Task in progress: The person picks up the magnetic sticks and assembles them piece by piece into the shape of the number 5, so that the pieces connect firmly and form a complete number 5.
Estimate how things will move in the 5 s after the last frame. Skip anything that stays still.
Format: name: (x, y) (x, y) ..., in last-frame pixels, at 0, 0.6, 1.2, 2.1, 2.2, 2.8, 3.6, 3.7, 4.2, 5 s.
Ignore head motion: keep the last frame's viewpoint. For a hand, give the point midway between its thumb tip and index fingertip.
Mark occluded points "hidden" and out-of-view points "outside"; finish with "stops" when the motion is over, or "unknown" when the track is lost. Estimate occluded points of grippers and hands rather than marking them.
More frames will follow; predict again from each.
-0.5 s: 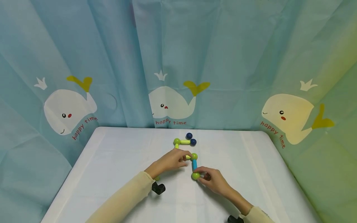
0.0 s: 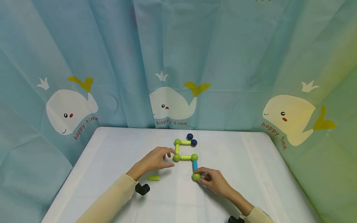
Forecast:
light green magnetic stick: (154, 178) (154, 178) (153, 178) (156, 176) (159, 176) (177, 175) (186, 175) stops
left hand: (182, 160) (169, 166) (164, 177) (167, 178) (169, 178) (188, 177) (196, 177) (197, 177) (196, 176) (196, 146)

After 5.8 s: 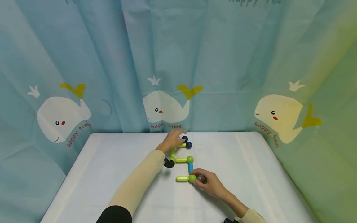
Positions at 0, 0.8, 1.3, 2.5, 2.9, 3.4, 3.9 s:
dark blue magnetic ball: (185, 139) (184, 139) (184, 137) (166, 167) (170, 177) (171, 177) (172, 178)
left hand: (193, 137) (194, 139) (193, 138) (176, 168) (179, 177) (181, 178) (182, 179)

